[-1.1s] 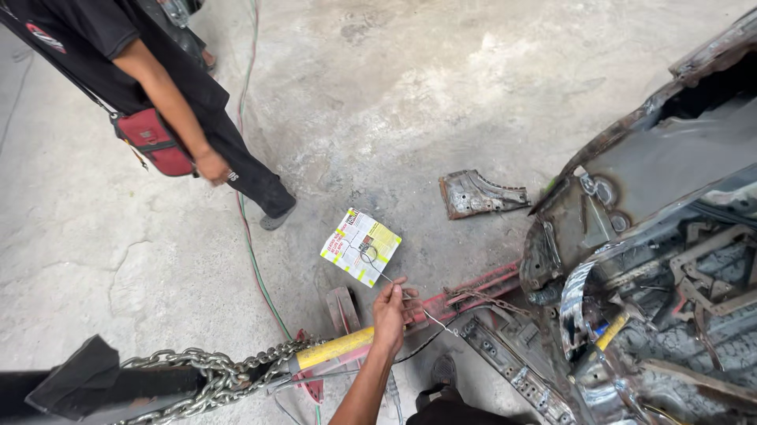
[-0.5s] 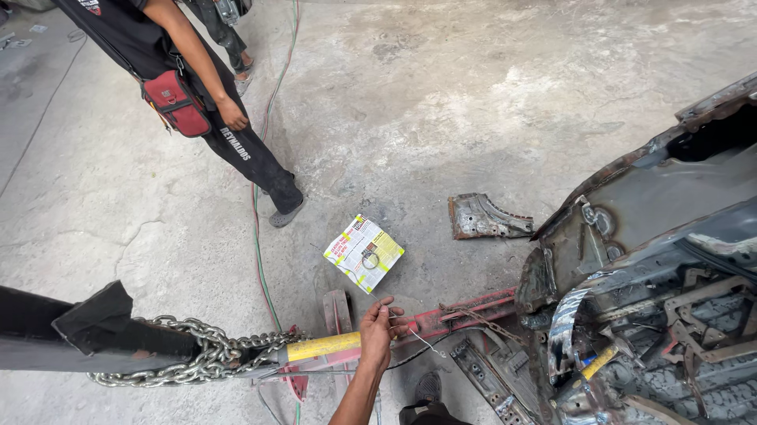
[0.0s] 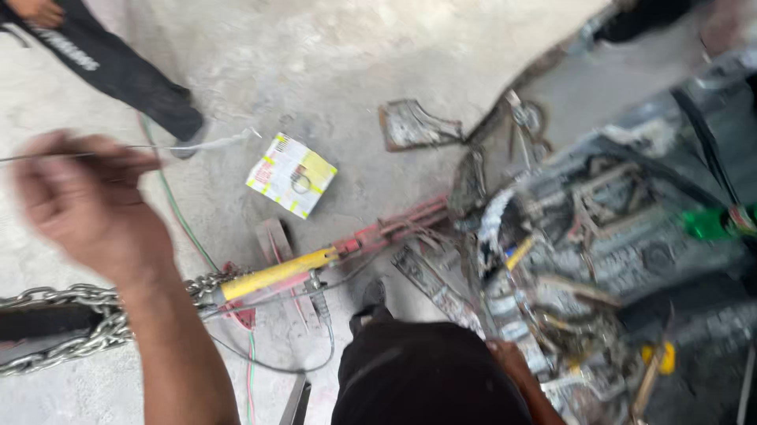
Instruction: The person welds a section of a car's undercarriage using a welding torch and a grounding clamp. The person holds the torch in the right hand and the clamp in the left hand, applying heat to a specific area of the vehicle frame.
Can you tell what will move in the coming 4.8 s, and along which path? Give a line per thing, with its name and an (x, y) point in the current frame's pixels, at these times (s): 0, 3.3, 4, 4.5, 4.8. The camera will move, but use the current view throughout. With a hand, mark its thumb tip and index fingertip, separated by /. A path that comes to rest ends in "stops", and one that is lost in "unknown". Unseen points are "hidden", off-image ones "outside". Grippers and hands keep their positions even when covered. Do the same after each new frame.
thin welding filler wire: (124, 149) (269, 190) (419, 252) (507, 288) (539, 291)
left hand: (69, 146)/(99, 145) (226, 171)/(256, 174) (350, 231)/(356, 242) (575, 295)/(573, 293) (627, 295)/(624, 292)
right hand: (473, 332)/(470, 337) (426, 310)/(429, 317) (444, 330)/(447, 328) (530, 375)/(528, 365) (667, 411)/(669, 409)

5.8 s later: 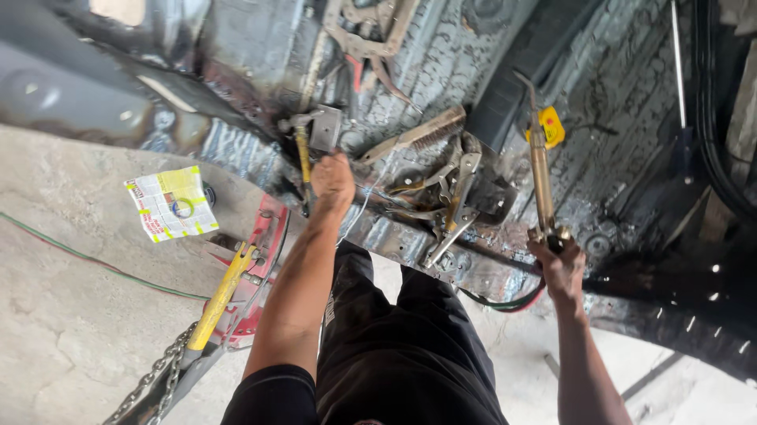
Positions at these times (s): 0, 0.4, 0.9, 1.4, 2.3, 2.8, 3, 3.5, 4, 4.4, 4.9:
brass gas welding torch: (542, 183) (557, 216) (457, 172) (355, 200) (280, 223) (281, 220) (287, 221) (325, 273) (316, 284) stops
blue lighter: (350, 209) (368, 264) (295, 303) (283, 303) (311, 285) (318, 276) (270, 292) (120, 341) (124, 340) (132, 341) (139, 348)
left hand: (345, 123)/(335, 132) (354, 309)/(362, 247) (256, 356)/(251, 316) (246, 346)/(253, 334) (276, 342)/(285, 330) (285, 322)/(296, 301) (267, 330)/(277, 308) outside outside/(51, 406) outside/(85, 407) outside/(93, 412)
right hand: (516, 215)/(519, 215) (478, 295)/(484, 273) (366, 257)/(377, 224) (322, 269)/(319, 227) (317, 321)/(281, 280) (314, 318)/(285, 277) (317, 315)/(278, 275) (381, 390)/(334, 338) (367, 403)/(319, 349) (367, 407)/(321, 352) (371, 405)/(326, 349)

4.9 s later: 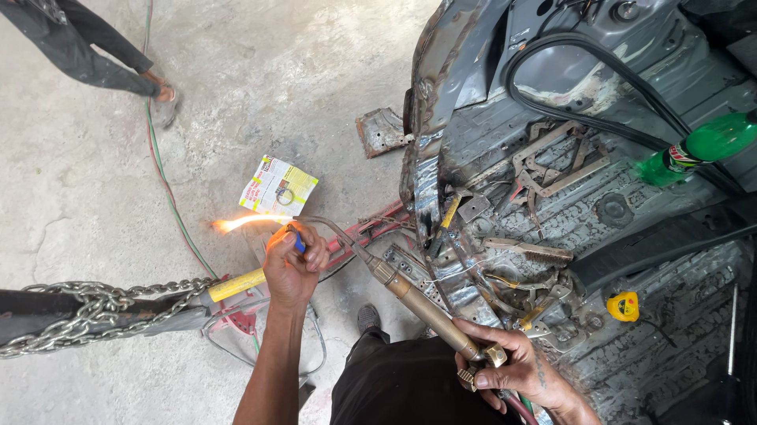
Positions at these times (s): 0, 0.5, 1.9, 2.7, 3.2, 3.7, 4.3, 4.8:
brass gas welding torch: (414, 302) (428, 293) (552, 347) (527, 374) (530, 300) (527, 269) (513, 247) (501, 229)
thin welding filler wire: (459, 274) (459, 274) hidden (327, 290) (336, 305) (357, 288) (362, 271) (367, 241)
blue lighter: (297, 241) (395, 309) (466, 248) stops
left hand: (284, 232)/(304, 241) (421, 305)/(421, 297) (364, 306)/(368, 298) (314, 310)/(320, 303) (322, 331)/(325, 325) (339, 313)/(340, 309) (345, 294)/(346, 292) (355, 256)/(353, 253)
right hand: (475, 382)/(456, 323) (475, 388)/(466, 329) outside/(525, 423) outside (588, 365)/(566, 334) (582, 318)/(559, 296) (551, 284)/(532, 268) (532, 261)/(515, 249)

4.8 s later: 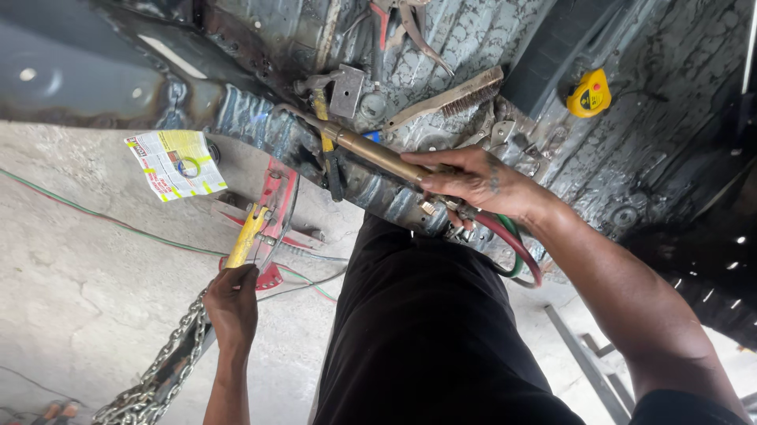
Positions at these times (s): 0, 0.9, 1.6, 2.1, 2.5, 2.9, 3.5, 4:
brass gas welding torch: (369, 150) (364, 132) (361, 133) (366, 129) stops
thin welding filler wire: (261, 224) (254, 206) (252, 205) (256, 203) (254, 195) stops
left hand: (254, 271)/(251, 265) (244, 253)/(243, 245) stops
right hand: (426, 180)/(405, 155) (415, 172)/(396, 140) (412, 185)/(392, 144) (415, 181)/(395, 140) (416, 180)/(395, 140) (416, 173)/(396, 141) (418, 159)/(395, 140) (416, 162)/(394, 140)

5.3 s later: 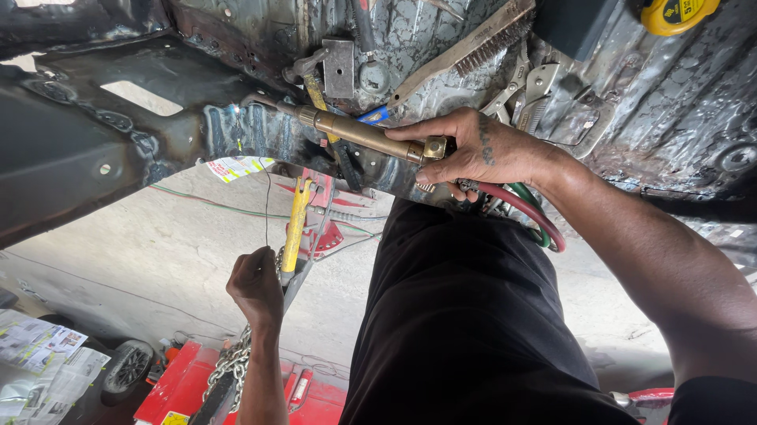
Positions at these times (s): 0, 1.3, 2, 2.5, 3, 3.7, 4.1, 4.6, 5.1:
right hand: (419, 179)/(390, 136) (418, 175)/(390, 133) (417, 154)/(390, 129) (416, 155)/(389, 129) (414, 154)/(388, 130) (418, 155)/(390, 132) stops

